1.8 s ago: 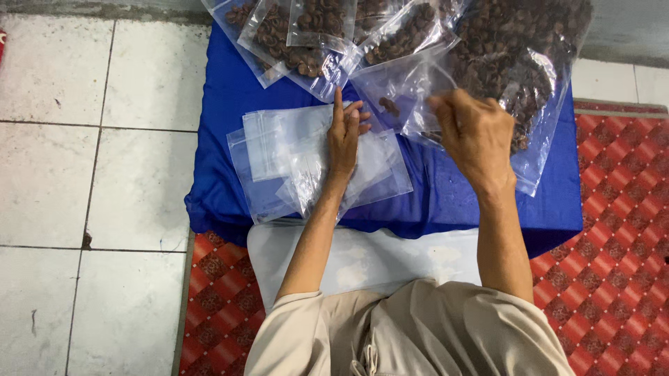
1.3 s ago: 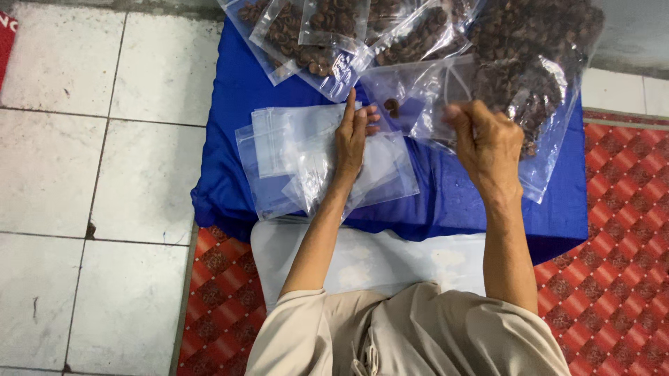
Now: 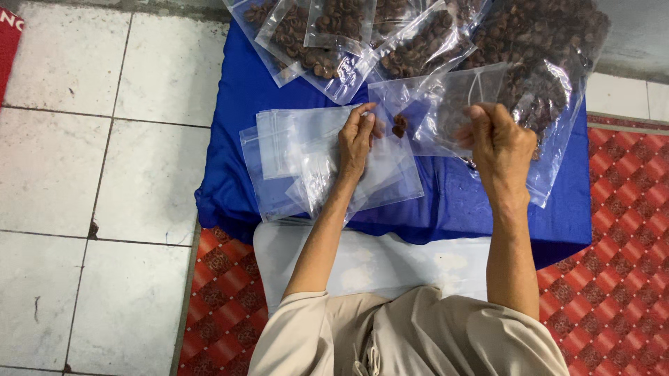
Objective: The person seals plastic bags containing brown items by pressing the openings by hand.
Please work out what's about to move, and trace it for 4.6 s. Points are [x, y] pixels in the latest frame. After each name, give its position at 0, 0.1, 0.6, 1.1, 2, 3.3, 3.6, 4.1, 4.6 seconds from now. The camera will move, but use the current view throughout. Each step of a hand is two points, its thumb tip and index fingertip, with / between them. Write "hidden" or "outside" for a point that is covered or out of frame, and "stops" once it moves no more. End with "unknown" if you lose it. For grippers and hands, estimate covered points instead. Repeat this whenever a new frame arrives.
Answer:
small clear zip bag with a few brown pieces: [437, 111] [441, 111] [432, 117] [433, 129] [444, 137] [453, 132] [446, 126] [412, 129] [410, 132]
left hand: [371, 115]/[374, 106] [370, 115]/[375, 113] [365, 113]/[372, 106] [362, 112]/[360, 93] [362, 111]/[361, 93] [374, 115]/[367, 95] [412, 131]/[375, 80] [423, 175]/[441, 124] [421, 161]/[438, 126]
right hand: [472, 108]/[466, 115] [481, 105]/[472, 112] [472, 107]/[463, 111] [478, 108]/[471, 121] [496, 115]/[479, 120] [492, 105]/[494, 127] [485, 133]/[475, 124] [431, 167]/[428, 161] [500, 176]/[509, 156]

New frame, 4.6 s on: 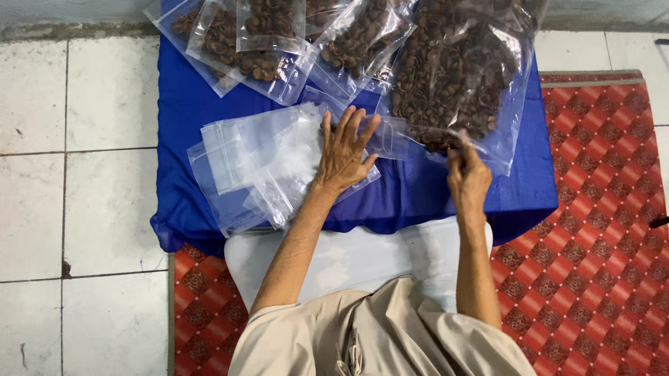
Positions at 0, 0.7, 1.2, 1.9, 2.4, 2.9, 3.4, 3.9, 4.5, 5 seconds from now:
small clear zip bag with a few brown pieces: [355, 125] [354, 125] [356, 123] [356, 123] [356, 123] [353, 123] [354, 123] [353, 123] [350, 124] [362, 106]
brown cereal piece: hidden hidden hidden hidden [425, 147] [427, 159] [407, 143] [396, 145] hidden hidden
left hand: [374, 152]/[378, 117] [376, 150]/[378, 115] [375, 151]/[377, 114] [375, 150]/[377, 113] [376, 150]/[378, 115] [377, 149]/[375, 111] [379, 150]/[375, 114] [379, 151]/[375, 114] [381, 147]/[367, 113] [323, 119]/[280, 99]
right hand: [455, 156]/[459, 135] [443, 161]/[446, 154] [441, 157]/[448, 152] [433, 156]/[438, 149] [426, 154]/[430, 150] [426, 162]/[433, 159] [406, 147]/[411, 138] [412, 155]/[399, 137] [388, 157]/[382, 150] [418, 122]/[410, 118]

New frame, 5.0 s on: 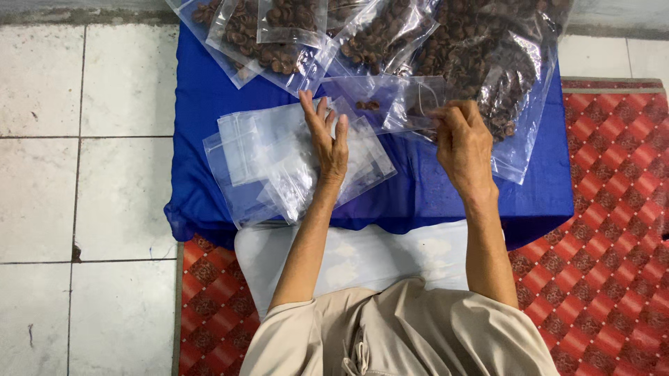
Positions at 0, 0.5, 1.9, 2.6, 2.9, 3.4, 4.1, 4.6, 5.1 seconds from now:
small clear zip bag with a few brown pieces: [385, 103] [390, 83] [436, 133] [453, 109] [436, 90] [403, 103] [402, 96] [407, 97] [385, 122]
left hand: [343, 115]/[301, 93] [336, 117]/[309, 92] [330, 114]/[316, 92] [337, 113]/[324, 90] [345, 115]/[336, 91] [343, 114]/[344, 100] [348, 117]/[347, 101] [343, 113]/[349, 112] [340, 116]/[350, 109]
right hand: [441, 122]/[434, 117] [446, 95]/[436, 93] [479, 94]/[466, 91] [506, 94]/[480, 82] [474, 94]/[466, 101] [455, 107]/[443, 106] [454, 98]/[446, 99] [451, 97]/[445, 99] [410, 151]/[411, 135]

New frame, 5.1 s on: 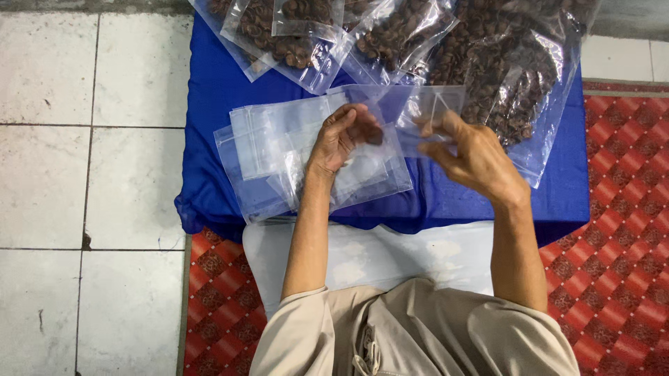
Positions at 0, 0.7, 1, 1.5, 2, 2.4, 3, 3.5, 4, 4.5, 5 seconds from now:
small clear zip bag with a few brown pieces: [400, 120] [403, 119] [399, 125] [397, 123] [395, 106] [415, 90] [415, 129] [430, 120] [438, 115] [443, 98] [459, 74]
left hand: [354, 112]/[364, 106] [373, 138]/[372, 90] [371, 138]/[377, 118] [349, 116]/[379, 105] [321, 96]/[357, 85] [325, 94]/[363, 85] [342, 99]/[361, 91] [349, 101]/[366, 89] [355, 105]/[368, 88] [367, 115]/[368, 91] [367, 117]/[365, 88]
right hand: [427, 152]/[429, 135] [428, 121]/[424, 122] [414, 158]/[400, 138] [426, 141]/[406, 139] [427, 137]/[413, 135] [440, 118]/[432, 117] [450, 102]/[442, 92] [475, 99]/[458, 94] [471, 96]/[459, 92] [478, 84]/[474, 70] [500, 65]/[495, 64]

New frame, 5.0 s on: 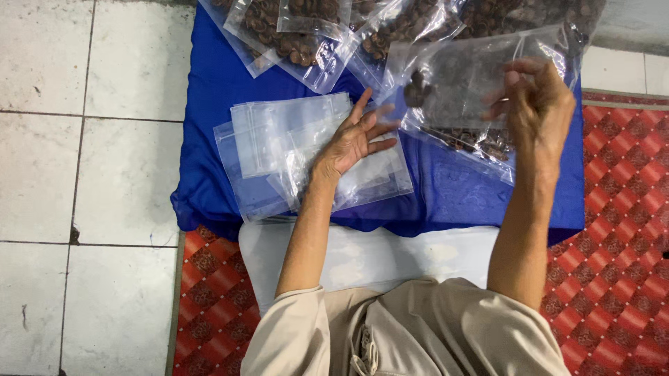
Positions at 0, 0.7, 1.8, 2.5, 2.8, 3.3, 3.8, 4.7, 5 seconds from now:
small clear zip bag with a few brown pieces: [470, 79] [395, 114] [371, 109] [393, 138] [395, 139] [383, 125] [377, 123] [373, 123] [371, 124]
pinch of brown cereal pieces: hidden hidden hidden hidden hidden hidden hidden [480, 160] [436, 167]
left hand: [374, 119]/[371, 89] [392, 103]/[397, 105] [373, 106]/[386, 91] [387, 138]/[407, 119] [390, 144]/[409, 120] [370, 123]/[393, 110] [364, 123]/[387, 109] [361, 120]/[385, 107] [358, 120]/[383, 106]
right hand: [512, 73]/[507, 72] [411, 152]/[404, 135] [455, 176]/[452, 163] [401, 183]/[397, 151] [403, 191]/[397, 154] [466, 184]/[464, 173] [484, 162]/[482, 151] [467, 159]/[480, 156] [426, 172]/[438, 163]

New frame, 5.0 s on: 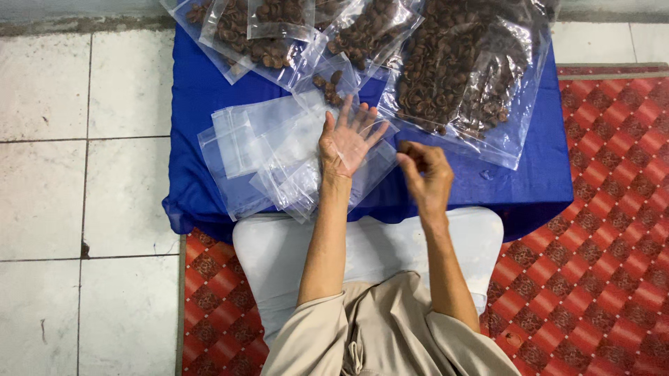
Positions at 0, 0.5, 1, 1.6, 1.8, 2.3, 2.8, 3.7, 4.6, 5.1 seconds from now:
pinch of brown cereal pieces: [406, 149] [345, 132] [334, 102] hidden hidden hidden hidden hidden hidden hidden
right hand: [397, 155]/[407, 145] [377, 155]/[372, 139] [324, 157]/[339, 116] [449, 142]/[436, 119] [450, 130]/[443, 112] [469, 144]/[472, 126] [453, 144]/[456, 129] [441, 147]/[450, 124] [436, 141]/[443, 132] [436, 149]/[439, 143]

